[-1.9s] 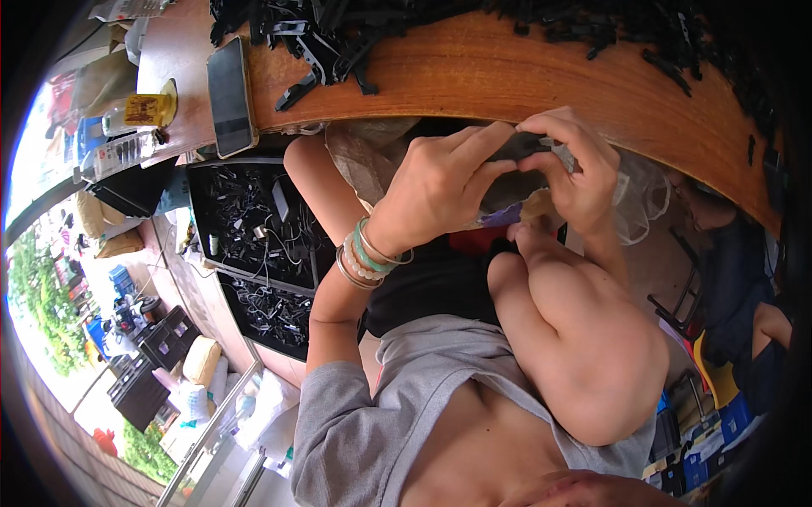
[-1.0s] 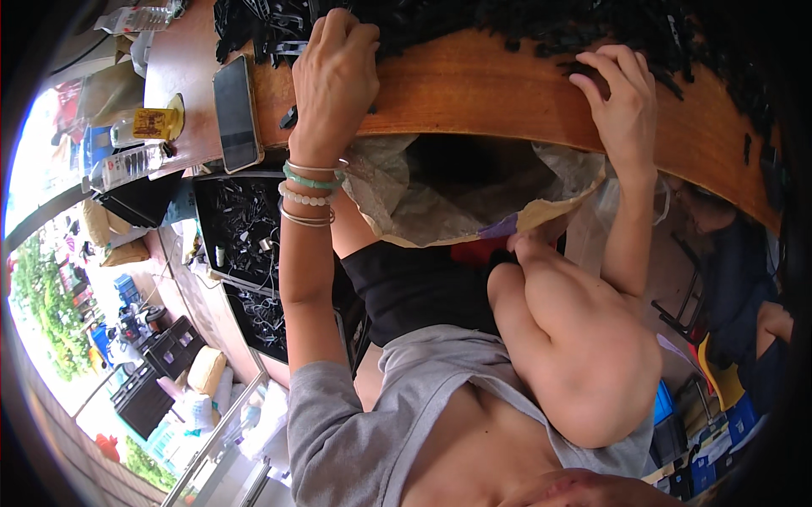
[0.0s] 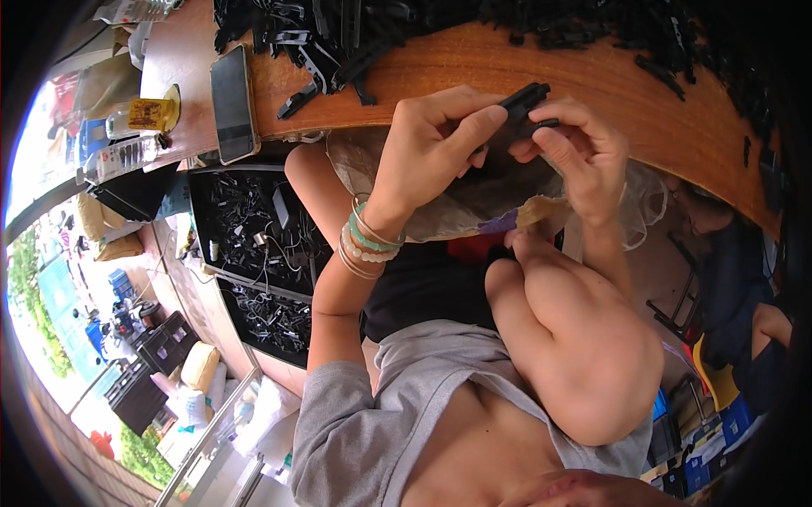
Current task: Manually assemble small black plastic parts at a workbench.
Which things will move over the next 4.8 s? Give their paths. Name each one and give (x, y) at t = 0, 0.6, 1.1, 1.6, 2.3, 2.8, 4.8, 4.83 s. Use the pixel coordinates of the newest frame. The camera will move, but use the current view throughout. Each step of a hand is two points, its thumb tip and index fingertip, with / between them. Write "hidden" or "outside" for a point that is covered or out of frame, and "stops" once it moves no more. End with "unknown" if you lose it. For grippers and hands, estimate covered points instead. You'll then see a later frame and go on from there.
black plastic clip body: (518, 104) (515, 134) (512, 136) hidden hidden hidden hidden hidden
black plastic lever: (538, 125) (543, 142) (538, 140) hidden hidden hidden hidden hidden
black plastic clip body: hidden hidden hidden hidden (466, 83) (521, 101) hidden hidden
black plastic lever: hidden hidden hidden hidden (591, 75) (553, 121) hidden hidden
black plastic lever: hidden hidden hidden hidden hidden (558, 66) (542, 68) (533, 86)
left hand: (495, 117)/(502, 117) (511, 158)/(509, 120) (513, 155)/(511, 120) (353, 17)/(324, 18) (455, 72)/(469, 70) (500, 100)/(522, 88) (441, 69)/(437, 64) (452, 75)/(449, 70)
right hand: (534, 138)/(526, 117) (530, 143)/(542, 100) (525, 142)/(534, 112) (576, 45)/(578, 33) (575, 67)/(582, 58) (544, 120)/(536, 104) (555, 75)/(560, 68) (549, 93)/(552, 84)

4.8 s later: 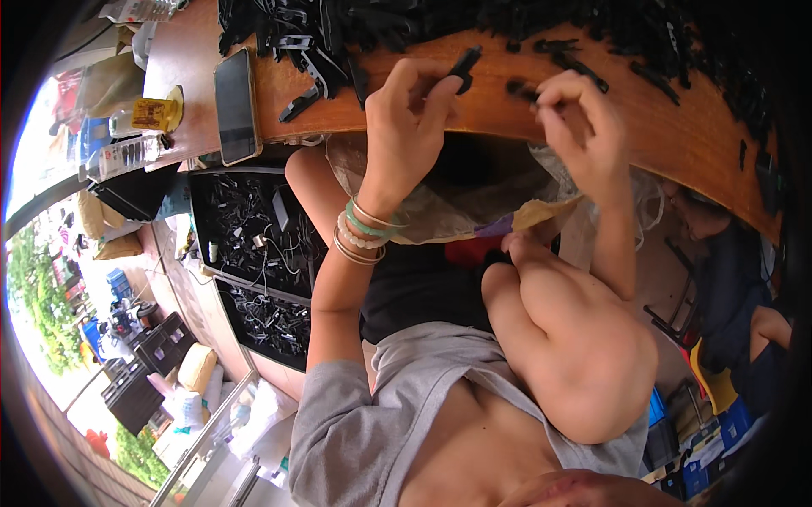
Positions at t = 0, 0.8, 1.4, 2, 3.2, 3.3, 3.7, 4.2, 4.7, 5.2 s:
black plastic clip body: (461, 71) (490, 143) (497, 147) hidden hidden hidden hidden hidden hidden hidden
black plastic lever: (525, 93) (514, 150) (520, 149) hidden hidden hidden hidden hidden hidden hidden
black plastic clip body: (359, 86) (359, 86) (359, 86) (359, 86) (511, 105) (512, 104) (525, 128) (518, 145) hidden hidden
black plastic lever: (582, 71) (582, 71) (582, 71) hidden (537, 133) (543, 136) (549, 142) (544, 147) hidden hidden
black plastic clip body: (299, 104) (299, 104) (299, 104) (299, 104) (299, 104) (299, 104) (299, 104) (299, 104) (303, 98) (411, 117)
black plastic lever: hidden hidden hidden hidden (582, 60) (582, 60) (582, 60) (582, 60) (583, 54) (510, 131)
left hand: (448, 83)/(445, 78) (487, 164)/(494, 120) (494, 166)/(498, 127) (364, 82)/(350, 92) (491, 110)/(498, 107) (492, 114)/(500, 108) (516, 154)/(512, 114) (512, 163)/(515, 130) (301, 101)/(294, 90) (418, 127)/(405, 112)
right hand: (542, 100)/(545, 90) (503, 159)/(504, 107) (515, 157)/(508, 123) (554, 95)/(548, 79) (552, 133)/(542, 117) (542, 134)/(533, 120) (539, 140)/(543, 119) (531, 147)/(541, 122) (581, 60)/(590, 50) (535, 139)/(520, 122)

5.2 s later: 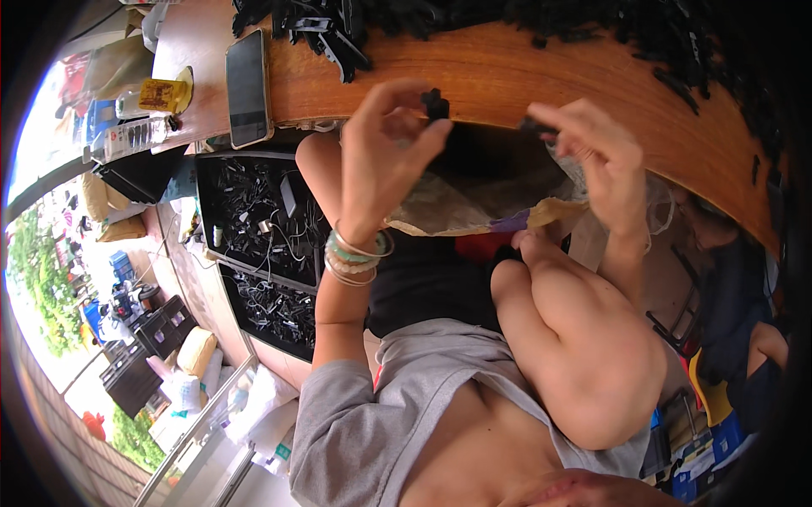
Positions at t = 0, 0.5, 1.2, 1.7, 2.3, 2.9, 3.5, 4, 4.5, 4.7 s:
black plastic clip body: (435, 106) (519, 121) (527, 146) (526, 155) hidden hidden hidden hidden hidden hidden
black plastic lever: (538, 128) (535, 144) (549, 157) (548, 157) hidden hidden hidden hidden hidden hidden
black plastic clip body: hidden hidden hidden hidden hidden (471, 72) (452, 58) (448, 62) (432, 65) (429, 66)
left hand: (440, 117)/(428, 101) (504, 123)/(506, 114) (516, 170)/(515, 125) (515, 170)/(521, 132) (410, 18)/outside (452, 75)/(438, 86) (433, 67)/(451, 60) (431, 70)/(449, 64) (416, 75)/(433, 66) (412, 71)/(428, 62)
right hand: (559, 139)/(546, 120) (533, 159)/(529, 141) (542, 148)/(545, 114) (539, 158)/(538, 134) (563, 51)/(543, 28) (556, 81)/(556, 69) (550, 74)/(551, 76) (587, 74)/(582, 72) (580, 67)/(577, 62) (583, 65)/(579, 61)

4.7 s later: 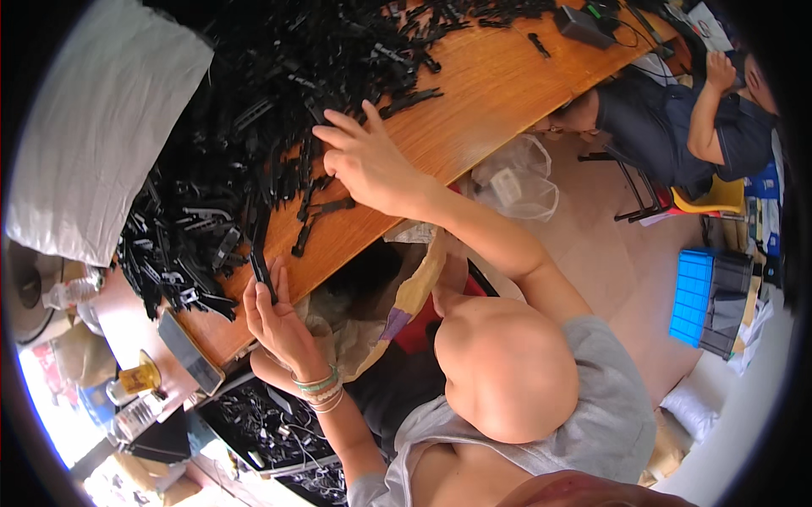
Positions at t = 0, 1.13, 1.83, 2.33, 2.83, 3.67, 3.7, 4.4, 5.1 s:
black plastic clip body: (263, 274) (311, 290) (342, 281) hidden hidden hidden hidden hidden hidden
black plastic lever: hidden (328, 291) (359, 271) hidden hidden hidden hidden hidden hidden
black plastic clip body: hidden hidden hidden (256, 242) (288, 260) (332, 269) (333, 269) hidden hidden
black plastic lever: (334, 205) (334, 205) (334, 205) (331, 207) (339, 226) (351, 260) (352, 260) hidden hidden
black plastic lever: (304, 236) (304, 236) (304, 236) (304, 236) (304, 236) (304, 236) (304, 236) (304, 241) (345, 252)
left hand: (256, 287)/(260, 271) (328, 297)/(315, 278) (349, 291)/(330, 271) (267, 247)/(256, 241) (276, 267)/(279, 248) (341, 283)/(319, 259) (342, 285)/(321, 260) (299, 289)/(279, 274) (294, 261)/(277, 257)
right hand: (343, 168)/(339, 169) (332, 289)/(322, 284) (358, 274)/(336, 260) (338, 216)/(328, 196) (338, 228)/(322, 208) (352, 261)/(322, 244) (353, 266)/(321, 249) (322, 238)/(321, 230) (343, 260)/(336, 252)

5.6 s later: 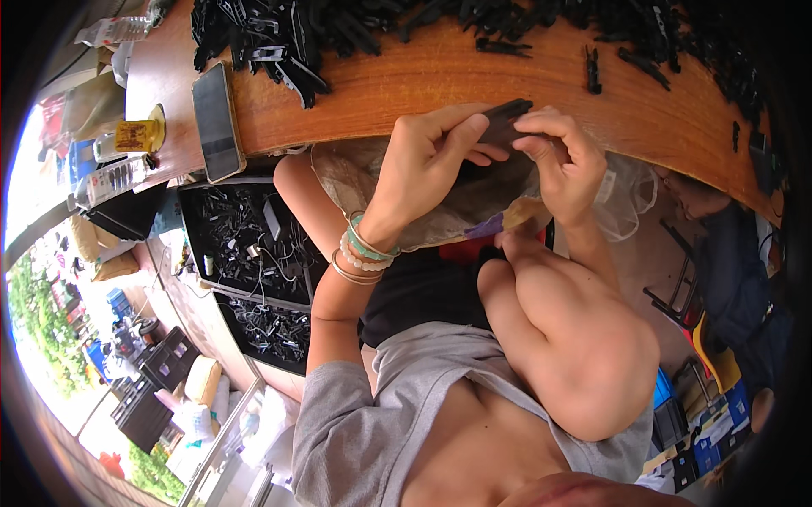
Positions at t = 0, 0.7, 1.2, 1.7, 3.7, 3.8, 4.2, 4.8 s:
black plastic lever: (530, 134) (520, 143) (512, 149) hidden hidden hidden hidden hidden
black plastic clip body: (504, 120) (495, 142) (476, 154) hidden hidden hidden hidden hidden
black plastic lever: (593, 70) (593, 70) (593, 70) (593, 70) (562, 82) (556, 84) (530, 88) (555, 102)
black plastic clip body: hidden hidden hidden hidden (475, 4) (475, 10) (497, 62) (448, 69)
left hand: (488, 123)/(493, 109) (493, 164)/(491, 126) (480, 162)/(478, 131) (424, 38)/(417, 34) (471, 46)/(491, 29) (469, 57)/(485, 41) (478, 77)/(489, 65) (459, 10)/(462, 2)
right hand: (513, 133)/(517, 123) (512, 143)/(507, 117) (497, 160)/(500, 132) (518, 68)/(523, 58) (556, 79)/(561, 54) (551, 83)/(554, 57) (539, 97)/(544, 84) (563, 115)/(560, 94)

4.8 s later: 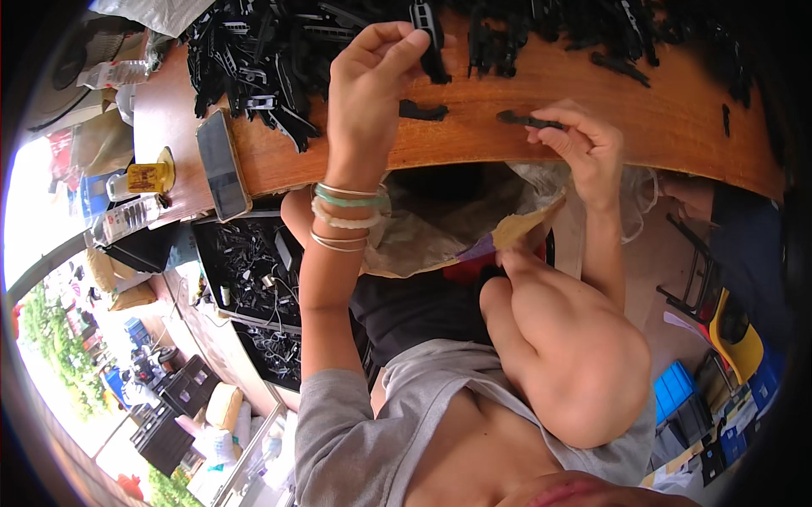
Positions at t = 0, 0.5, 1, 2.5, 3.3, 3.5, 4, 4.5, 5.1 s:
black plastic lever: (529, 122) (543, 144) (537, 172) hidden hidden hidden hidden hidden hidden
black plastic clip body: (428, 41) (507, 131) (509, 169) hidden hidden hidden hidden hidden hidden
black plastic clip body: (419, 112) (419, 112) (419, 112) (457, 112) (479, 85) (476, 94) (484, 122) (498, 140) (503, 147)
black plastic lever: hidden hidden hidden (517, 40) (539, 68) (528, 73) (525, 128) (527, 148) (530, 146)
left hand: (425, 46)/(430, 35) (507, 157)/(505, 120) (496, 185)/(507, 149) (452, 108)/(456, 122) (472, 87)/(471, 93) (467, 88)/(475, 83) (494, 146)/(488, 110) (493, 164)/(495, 121) (497, 171)/(496, 133)
right hand: (540, 132)/(534, 112) (529, 152)/(527, 135) (519, 169)/(527, 137) (536, 58)/(547, 17) (538, 77)/(530, 48) (544, 82)/(525, 61) (514, 129)/(514, 114) (521, 134)/(528, 110) (512, 151)/(519, 125)

